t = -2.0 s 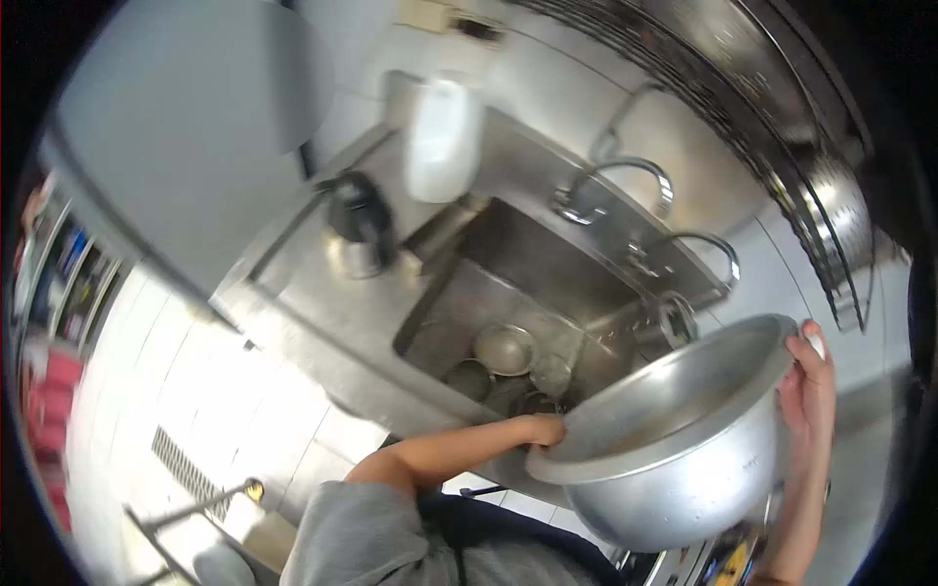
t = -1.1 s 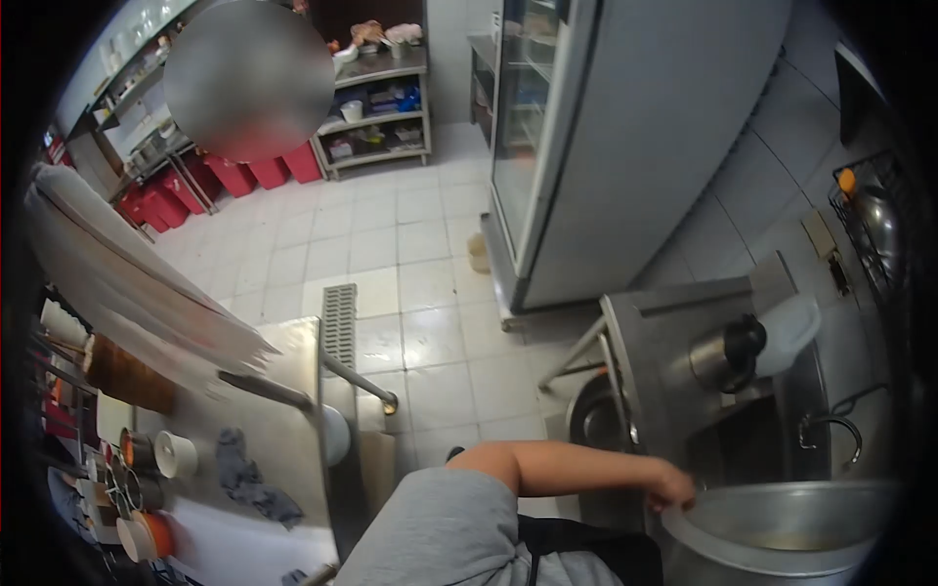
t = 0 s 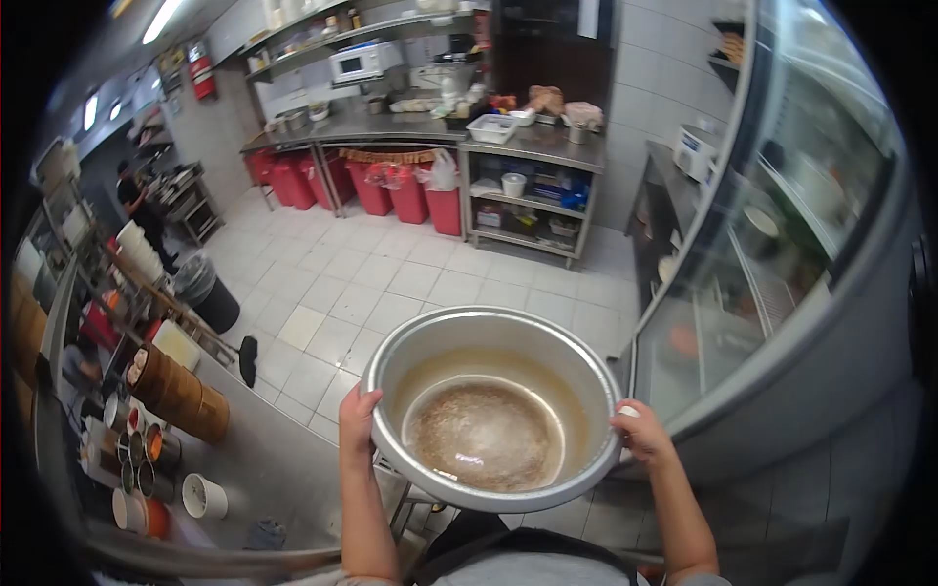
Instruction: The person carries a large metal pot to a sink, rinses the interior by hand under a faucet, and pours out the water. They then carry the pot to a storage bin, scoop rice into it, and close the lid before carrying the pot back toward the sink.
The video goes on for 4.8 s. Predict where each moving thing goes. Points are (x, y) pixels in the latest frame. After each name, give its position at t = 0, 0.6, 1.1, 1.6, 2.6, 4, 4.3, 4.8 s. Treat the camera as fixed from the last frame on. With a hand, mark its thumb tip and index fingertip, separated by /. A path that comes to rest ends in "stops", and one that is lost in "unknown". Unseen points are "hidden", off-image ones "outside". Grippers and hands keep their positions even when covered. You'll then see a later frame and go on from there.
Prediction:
large metal pot: (492, 410) (393, 267) (357, 147) (340, 135) (316, 128) (322, 131) (340, 135) (331, 128)
left hand: (378, 391)/(381, 379) (361, 289)/(354, 285) (315, 299)/(299, 300) (303, 271)/(293, 277) (304, 135)/(298, 137) (279, 128)/(279, 134) (266, 199)/(261, 207) (261, 187)/(260, 192)
right hand: (612, 420)/(616, 409) (552, 352)/(552, 344) (479, 233)/(491, 237) (515, 251)/(528, 254) (357, 167)/(358, 168) (343, 113)/(347, 115) (350, 121)/(357, 120) (318, 177)/(321, 177)

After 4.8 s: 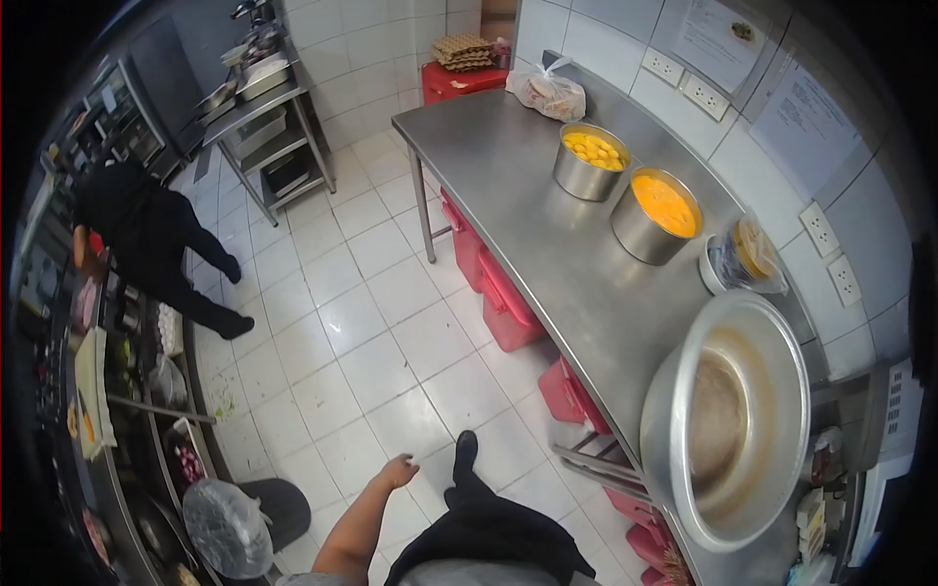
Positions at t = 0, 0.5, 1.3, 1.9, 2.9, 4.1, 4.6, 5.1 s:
red plastic rice bin: (511, 316) (511, 316) (506, 325) (469, 370) (468, 355) stops
red plastic bin lid: (503, 289) (503, 289) (497, 299) (471, 345) (365, 226) (488, 186) stops
steel scoop cup: hidden hidden hidden hidden (439, 290) (494, 332) (516, 337) (556, 345)
left hand: (419, 467)/(409, 457) (324, 480)/(320, 479) (425, 310)/(418, 302) (375, 358)/(375, 355) (275, 312)/(270, 284) (263, 403)/(277, 408) unknown
right hand: (585, 574)/(590, 580) (519, 318)/(502, 322) (498, 346)/(495, 338) (500, 421)/(485, 411) (397, 272)/(416, 260) (488, 340)/(486, 323) unknown

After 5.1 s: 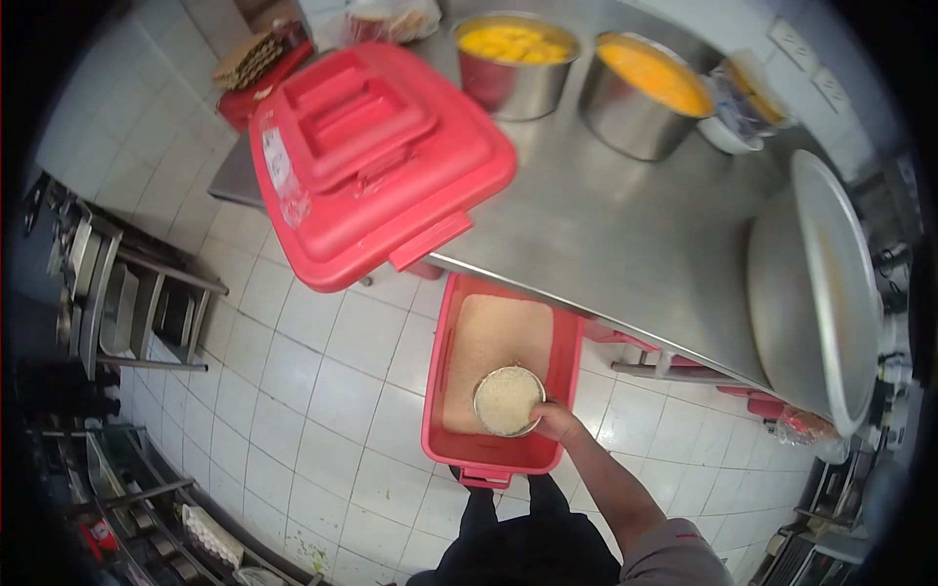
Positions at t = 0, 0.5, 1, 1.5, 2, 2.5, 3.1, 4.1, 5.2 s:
red plastic rice bin: (501, 374) (501, 374) (501, 374) (498, 382) (477, 356) (471, 348) (681, 456) (501, 382) (499, 387)
steel scoop cup: (656, 354) (831, 380) (906, 265) (664, 423) (505, 346) (496, 402) (731, 396) (616, 395) (510, 402)

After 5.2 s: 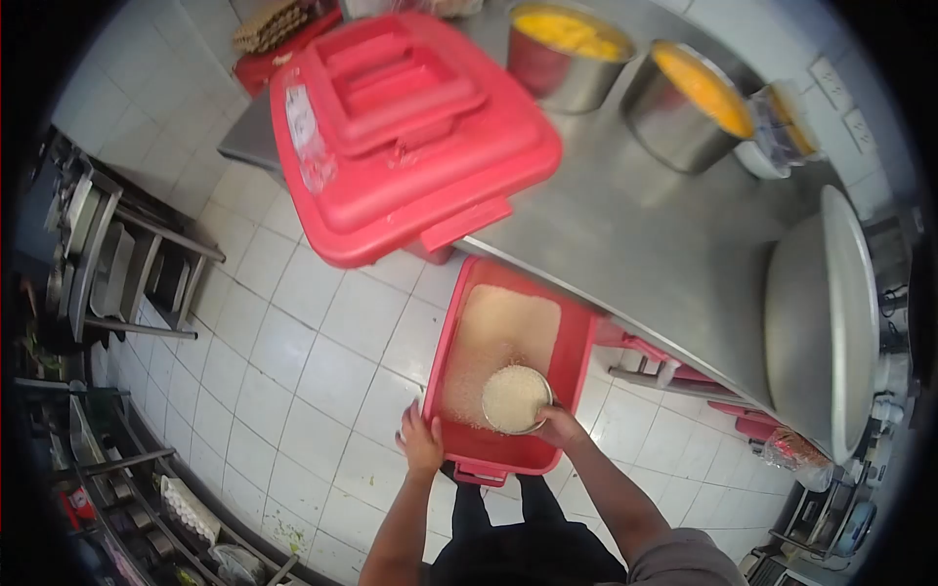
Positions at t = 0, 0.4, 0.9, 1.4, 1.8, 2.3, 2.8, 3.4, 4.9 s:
steel scoop cup: (516, 400) (724, 442) hidden (771, 428) (510, 329) (486, 396) (604, 436) hidden (479, 398)
left hand: (436, 423)/(416, 405) (436, 543)/(410, 528) (450, 487)/(436, 470) (445, 433)/(416, 416) (432, 403)/(424, 396) (433, 405)/(425, 397) (428, 507)/(396, 493) (431, 491)/(403, 476) (433, 411)/(424, 398)
right hand: (538, 419)/(527, 388) (758, 479)/(717, 427) unknown

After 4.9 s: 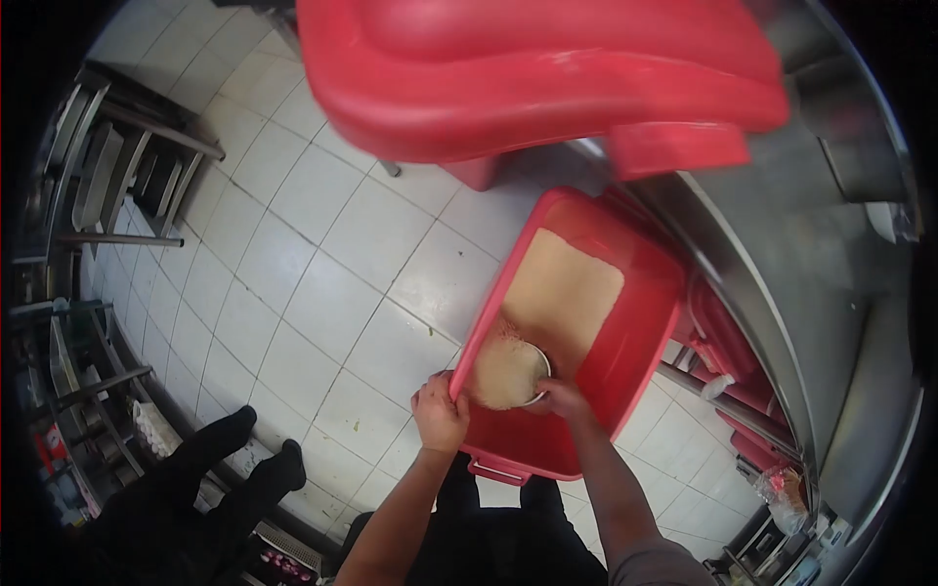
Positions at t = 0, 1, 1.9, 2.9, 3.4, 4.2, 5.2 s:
red plastic rice bin: (569, 337) (575, 375) (573, 344) (586, 380) stops
red plastic bin lid: (535, 59) (535, 59) (535, 59) (535, 59) (535, 59) (535, 59) (427, 395)
steel scoop cup: (516, 374) hidden (562, 371) (583, 401) hidden hidden (678, 394)
left hand: (462, 392)/(452, 374) (421, 522)/(383, 504) (466, 395)/(449, 372) (469, 417)/(439, 392) (422, 553)/(379, 539) (273, 139)/(302, 167) (295, 497)/(321, 480)

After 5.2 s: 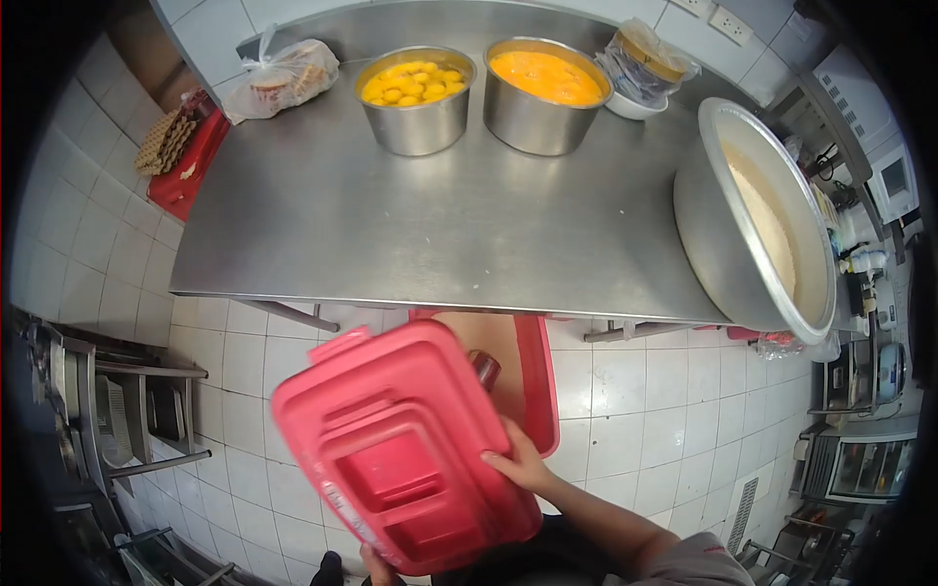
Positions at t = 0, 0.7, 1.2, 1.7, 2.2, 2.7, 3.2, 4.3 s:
large metal pot: (755, 223) (755, 223) (755, 223) (755, 223) (755, 223) (755, 223) (748, 236) (787, 371)
red plastic rice bin: (506, 384) (485, 407) (476, 394) (466, 345) (466, 345) (466, 345) (466, 345) hidden
red plastic bin lid: (406, 447) (483, 391) (474, 369) (469, 332) (469, 332) (469, 332) (469, 332) hidden
left hand: (362, 537)/(375, 525) (447, 416)/(419, 396) (428, 344)/(411, 327) (363, 183)/(348, 169) (492, 457)/(517, 428) (644, 401)/(666, 364) (793, 202)/(796, 171) (848, 320)/(834, 309)
right hand: (486, 450)/(490, 412) (531, 374)/(542, 353) (507, 322)/(507, 318) (626, 202)/(654, 188) (555, 189)/(568, 173) (747, 359)/(752, 345) (827, 351)/(826, 343) (837, 461)/(836, 454)

